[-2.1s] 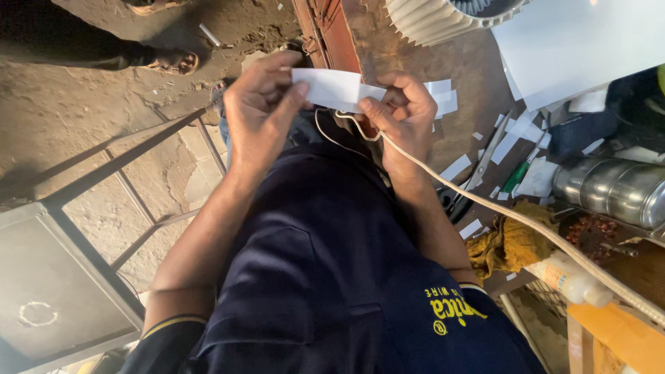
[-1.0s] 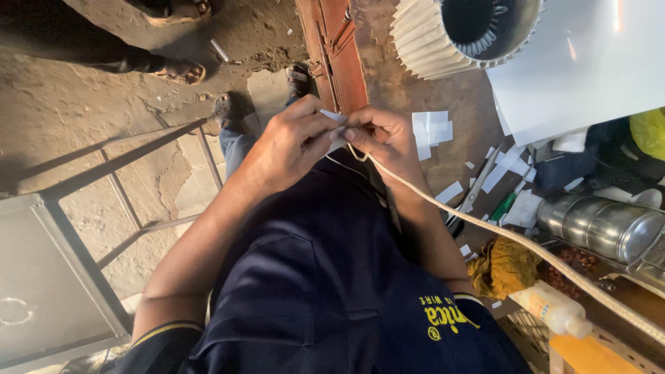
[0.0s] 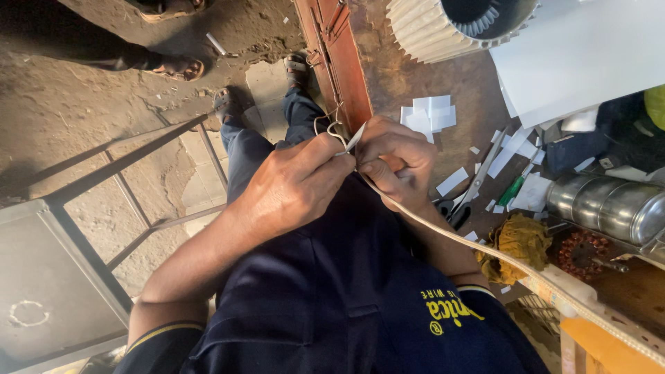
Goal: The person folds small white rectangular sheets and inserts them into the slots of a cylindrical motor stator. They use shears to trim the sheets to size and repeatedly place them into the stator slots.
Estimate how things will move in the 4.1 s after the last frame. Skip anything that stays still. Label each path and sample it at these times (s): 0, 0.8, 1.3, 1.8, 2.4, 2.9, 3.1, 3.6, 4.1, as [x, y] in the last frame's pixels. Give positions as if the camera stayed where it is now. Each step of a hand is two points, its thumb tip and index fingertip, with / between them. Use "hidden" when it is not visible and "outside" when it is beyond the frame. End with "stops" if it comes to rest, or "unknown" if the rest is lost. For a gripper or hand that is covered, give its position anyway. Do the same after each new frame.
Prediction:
white insulation sheet: [353, 141] [344, 133] [338, 133] [342, 149] [342, 144] [338, 146] [340, 140] [353, 140] [353, 136]
left hand: [342, 170]/[347, 159] [350, 154]/[347, 141] [339, 151]/[342, 139] [338, 161]/[344, 150] [343, 157]/[349, 143] [318, 148]/[323, 134] [334, 150]/[333, 134] [355, 156]/[354, 146] [344, 142]/[341, 136]
right hand: [356, 163]/[359, 161] [354, 153]/[360, 150] [348, 149]/[351, 145] [354, 158]/[356, 153] [351, 153]/[355, 148] [359, 148]/[364, 145] [359, 149]/[364, 144] [361, 158]/[368, 150] [396, 135]/[398, 130]

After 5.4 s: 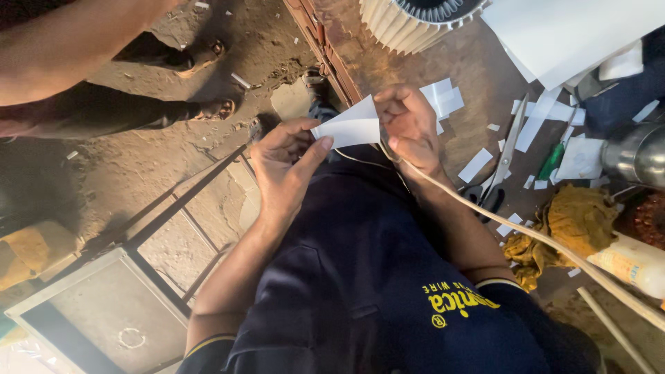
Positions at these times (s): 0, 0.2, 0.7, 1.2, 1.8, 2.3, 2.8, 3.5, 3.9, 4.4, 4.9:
black-handled metal shears: [503, 166] [503, 166] [503, 166] [503, 166] [487, 166] [492, 189] [449, 163] [450, 157] [445, 153] [475, 160] [487, 146]
white insulation sheet: [349, 126] [344, 124] [342, 125] [341, 125] [379, 110] [447, 86] [488, 82] [485, 87] [478, 85] [464, 105] [464, 105]
left hand: [327, 141]/[319, 123] [325, 141]/[318, 124] [321, 141]/[313, 120] [317, 137]/[314, 121] [348, 115]/[347, 103] [403, 88]/[406, 76] [432, 83]/[437, 74] [433, 87]/[440, 78] [429, 84]/[435, 75] [406, 117]/[410, 93] [311, 138]/[310, 132]
right hand: [390, 141]/[381, 98] [364, 127]/[373, 97] [364, 123]/[370, 102] [369, 120]/[372, 101] [456, 205]/[476, 194] [472, 220]/[475, 214] [441, 234]/[422, 205] [441, 232]/[426, 206] [433, 228]/[427, 206] [452, 195]/[463, 193] [459, 169]/[483, 159]

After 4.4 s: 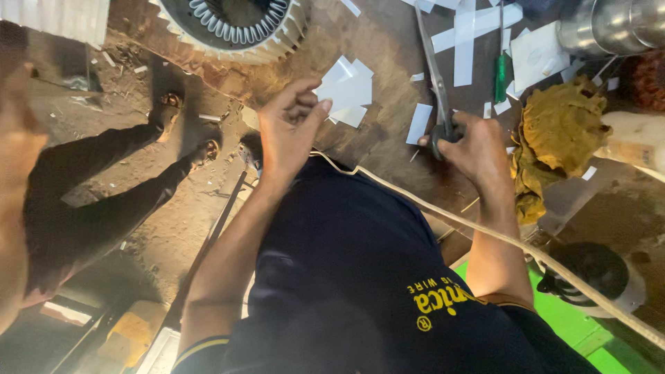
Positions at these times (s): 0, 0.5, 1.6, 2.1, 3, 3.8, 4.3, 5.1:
black-handled metal shears: [439, 96] [426, 78] [409, 115] stops
white insulation sheet: [340, 83] [340, 83] [340, 83] [340, 83] [398, 75] [366, 82] [276, 215] [208, 298]
left hand: [328, 101]/[320, 75] [280, 152]/[278, 146] [310, 182]/[317, 178] [288, 170]/[303, 169] [296, 178]/[291, 178] [259, 154]/[247, 144] [308, 150]/[304, 137] [315, 217]/[302, 207]
right hand: [432, 144]/[443, 136] [416, 120]/[436, 97] [336, 110]/[330, 79] [372, 81]/[372, 48] [417, 72]/[427, 43] [375, 61]/[385, 49] [324, 141]/[319, 121] [330, 204]/[334, 190]

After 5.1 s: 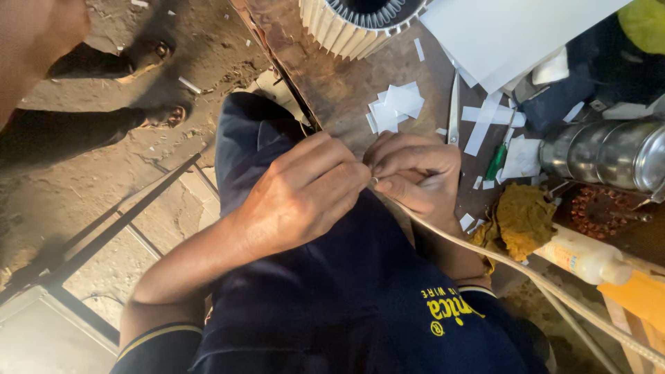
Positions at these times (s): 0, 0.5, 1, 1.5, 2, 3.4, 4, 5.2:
white insulation sheet: [372, 179] [380, 191] [371, 187] [364, 184] [361, 176] [369, 178] [345, 158] [340, 94]
left hand: [358, 190]/[364, 172] [367, 198]/[372, 187] [374, 191]/[370, 175] [364, 178]/[359, 172] [359, 175]/[361, 163] [363, 183]/[366, 171] [340, 142]/[336, 141] [324, 84]/[319, 78]
right hand: [374, 186]/[376, 176] [385, 195]/[386, 190] [374, 180]/[379, 175] [368, 178]/[368, 173] [366, 171]/[371, 165] [371, 177]/[375, 168] [413, 139]/[411, 130] [414, 130]/[427, 109]

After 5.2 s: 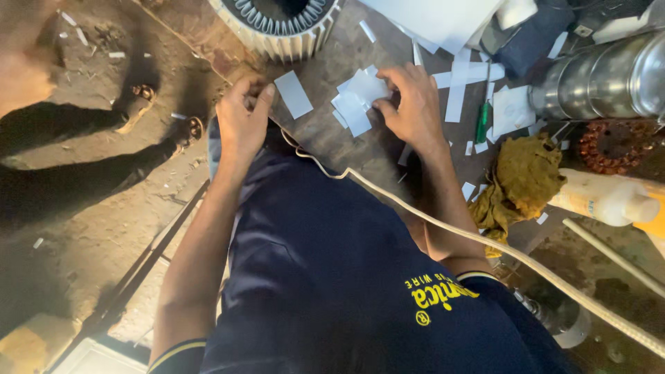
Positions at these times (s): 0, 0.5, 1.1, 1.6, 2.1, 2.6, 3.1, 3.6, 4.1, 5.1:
white insulation sheet: [366, 87] [301, 140] [296, 181] [306, 199] [314, 205] [310, 188] [306, 192] [306, 195] [310, 189] [307, 177]
left hand: [270, 88]/[265, 84] [305, 132]/[307, 123] [299, 180]/[294, 168] [308, 210]/[300, 199] [314, 214]/[305, 207] [311, 190]/[304, 180] [307, 182]/[302, 176] [304, 184]/[301, 177] [302, 188]/[301, 178] [304, 178]/[300, 169]
right hand: [377, 104]/[381, 79] [322, 134]/[318, 126] [322, 156]/[315, 152] [323, 195]/[323, 185] [328, 198]/[330, 193] [321, 182]/[324, 176] [321, 173]/[320, 170] [319, 177]/[320, 172] [320, 174]/[323, 167] [323, 167]/[322, 158]

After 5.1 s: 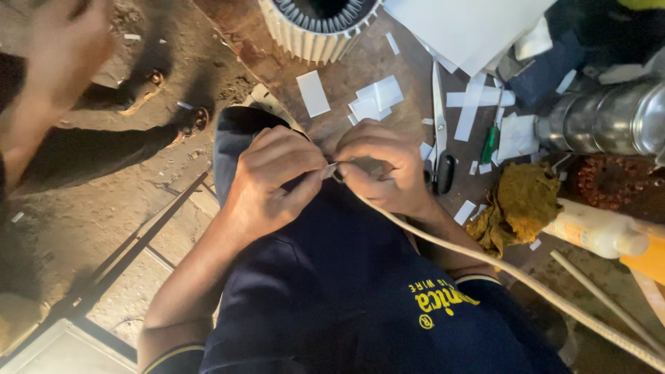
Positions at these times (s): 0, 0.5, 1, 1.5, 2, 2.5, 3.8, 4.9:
white insulation sheet: [329, 171] [346, 167] [316, 95] stops
white insulation sheet: hidden hidden [373, 102] [366, 108] [366, 110] [337, 133] [359, 167] [349, 167]
left hand: [321, 173]/[320, 164] [329, 177]/[325, 177] [299, 83]/[298, 79] [288, 108]/[286, 102] [313, 117]/[314, 112] [328, 131]/[328, 125] [352, 170]/[353, 159] [344, 163]/[343, 154]
right hand: [341, 166]/[342, 157] [355, 158]/[357, 152] [379, 120]/[370, 82] [373, 131]/[366, 94] [362, 129]/[371, 110] [365, 145]/[362, 105] [360, 166]/[362, 162] [353, 162]/[353, 160]

